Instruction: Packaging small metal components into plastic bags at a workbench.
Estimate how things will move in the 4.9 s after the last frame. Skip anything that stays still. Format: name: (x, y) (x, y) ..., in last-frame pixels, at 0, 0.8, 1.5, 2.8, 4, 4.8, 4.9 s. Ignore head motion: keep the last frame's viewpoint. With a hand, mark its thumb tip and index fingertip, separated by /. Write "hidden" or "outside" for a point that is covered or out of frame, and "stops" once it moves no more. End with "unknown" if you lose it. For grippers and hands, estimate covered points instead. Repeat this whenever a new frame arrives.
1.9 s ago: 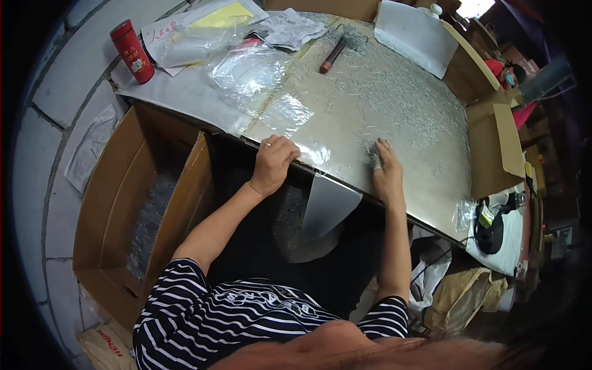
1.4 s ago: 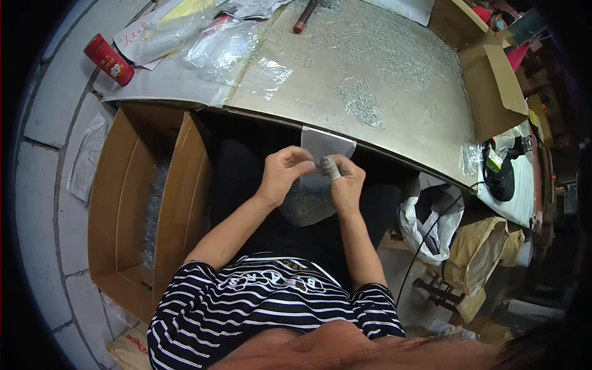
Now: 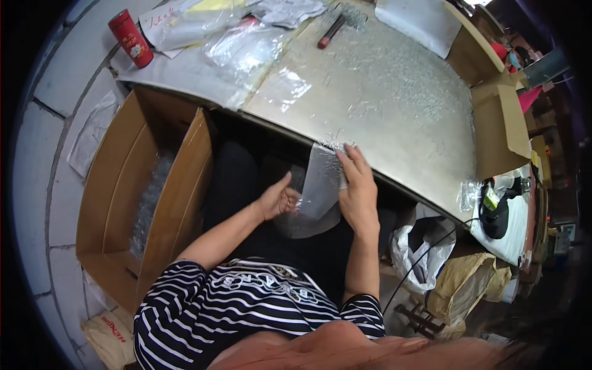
small clear plastic bag: (303, 203) (306, 219) (349, 208) (465, 191) stops
small clear plastic bag: (285, 88) (285, 88) (285, 88) (309, 128) (302, 203) (311, 215) (312, 211)
left hand: (287, 173)/(304, 196) (305, 228)/(311, 214) (306, 190)/(318, 192) (298, 119)/(288, 115) (296, 209)/(296, 200) (297, 181)/(316, 203) (304, 195)/(320, 202)
right hand: (349, 175)/(341, 152) (317, 217)/(311, 203) (361, 203)/(361, 200) (379, 137)/(379, 116) (343, 203)/(342, 200) (351, 189)/(348, 176) (343, 198)/(340, 186)

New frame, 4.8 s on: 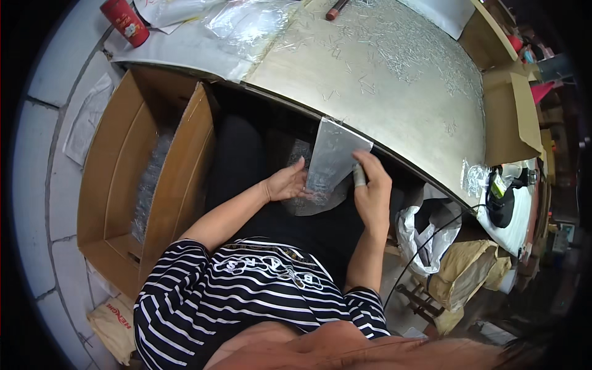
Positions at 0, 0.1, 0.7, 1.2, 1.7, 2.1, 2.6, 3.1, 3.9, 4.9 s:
small clear plastic bag: (316, 192) (317, 188) (310, 210) (332, 200) (434, 145) (412, 173) (472, 172) (475, 178) stops
left hand: (302, 156)/(322, 179) (310, 171)/(325, 179) (331, 206)/(333, 200) (341, 180)/(350, 187) (325, 167)/(334, 172) (298, 166)/(303, 175) (290, 162)/(304, 164) (268, 86)/(275, 75) (277, 68)/(267, 44) (287, 66)/(295, 74)
right hand: (359, 167)/(357, 152) (352, 176)/(349, 163) (323, 192)/(323, 187) (343, 188)/(347, 189) (433, 139)/(437, 135) (426, 176)/(429, 173) (467, 189)/(477, 173) (476, 96)/(480, 98) (391, 81)/(403, 67) (389, 125)/(397, 108)

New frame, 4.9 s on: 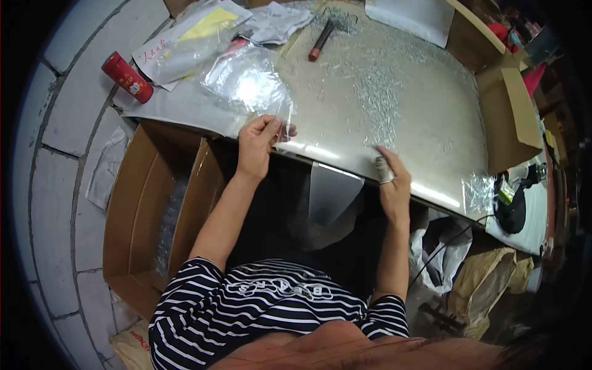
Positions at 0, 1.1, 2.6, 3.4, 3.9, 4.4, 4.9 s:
small clear plastic bag: (282, 125) (301, 250) (319, 224) (307, 243) (312, 222) (316, 208) (302, 209)
left hand: (276, 121)/(284, 127) (306, 239)/(304, 235) (311, 223)/(328, 218) (313, 235)/(317, 234) (315, 214)/(323, 208) (309, 204)/(317, 193) (302, 206)/(310, 196)
right hand: (377, 161)/(384, 143) (320, 243)/(318, 240) (358, 211)/(355, 198) (308, 232)/(311, 226) (324, 223)/(326, 218) (340, 212)/(343, 198) (314, 228)/(317, 200)

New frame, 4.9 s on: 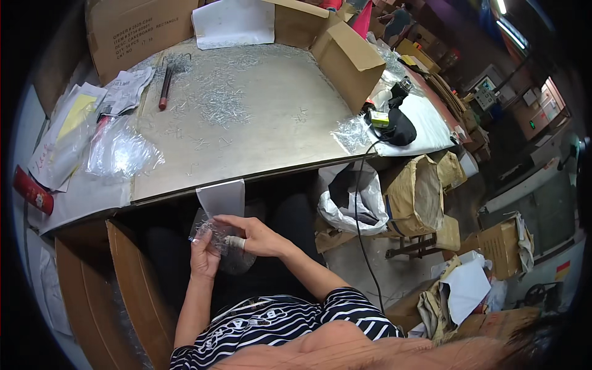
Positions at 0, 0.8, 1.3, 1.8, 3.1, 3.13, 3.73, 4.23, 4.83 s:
small clear plastic bag: (209, 231) (211, 240) (219, 238) (219, 234) (346, 135) stops
small clear plastic bag: hidden hidden hidden hidden hidden hidden (153, 165) (169, 168) (174, 170)
left hand: (210, 232)/(212, 220) (204, 231)/(209, 223) (204, 227)/(214, 217) (194, 227)/(210, 218) (92, 310)/(95, 294) (96, 296)/(100, 287) (180, 186)/(169, 166) (179, 190)/(173, 171) (158, 176)/(156, 167)
right hand: (227, 240)/(216, 216) (222, 251)/(208, 221) (221, 244)/(211, 218) (230, 221)/(228, 219) (287, 102)/(296, 99) (286, 98)/(296, 96) (235, 133)/(230, 115) (244, 145)/(236, 125) (180, 200)/(170, 181)

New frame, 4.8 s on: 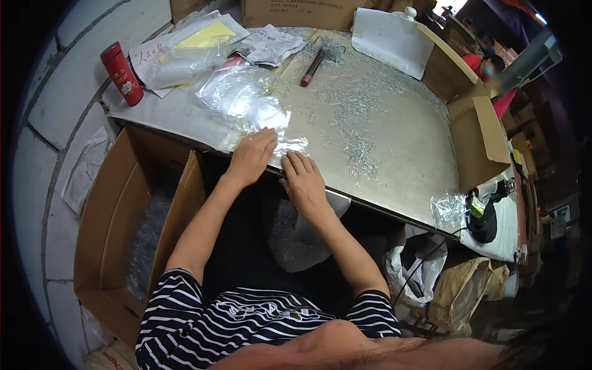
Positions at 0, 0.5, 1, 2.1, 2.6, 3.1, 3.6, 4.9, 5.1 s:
small clear plastic bag: (291, 150) (304, 194) (312, 237) (311, 247) (302, 249) (310, 250) (302, 251) (305, 262) (313, 254)
left hand: (272, 146)/(274, 136) (296, 194)/(296, 185) (301, 228)/(308, 228) (297, 222)/(312, 227) (281, 205)/(308, 224) (288, 219)/(315, 235) (301, 248)/(305, 242) (310, 240)/(315, 244) (304, 242)/(311, 236)
right hand: (281, 181)/(283, 159) (304, 193)/(308, 191) (314, 234)/(315, 218) (361, 166)/(360, 143) (330, 189)/(331, 170) (345, 237)/(342, 225) (327, 186)/(326, 166) (319, 251)/(319, 241) (320, 248)/(321, 242)

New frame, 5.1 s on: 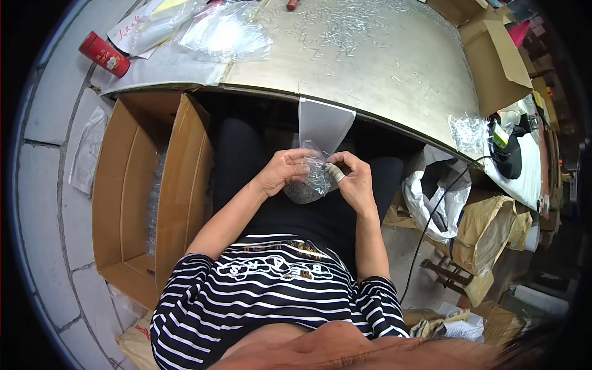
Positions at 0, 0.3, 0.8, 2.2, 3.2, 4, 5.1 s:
small clear plastic bag: (316, 173) (314, 173) (410, 133) (335, 143) (467, 130) stops
small clear plastic bag: hidden hidden hidden hidden hidden (293, 77) (309, 174)
left hand: (309, 164)/(318, 157) (314, 169)/(317, 163) (299, 199)/(302, 187) (290, 135)/(306, 129) (269, 90)/(269, 76) (274, 75)/(271, 79) (307, 160)/(307, 160)
right hand: (329, 170)/(328, 163) (321, 163)/(322, 153) (428, 113)/(430, 111) (350, 137)/(349, 136) (390, 68)/(393, 52) (348, 94)/(346, 79) (311, 165)/(310, 155)

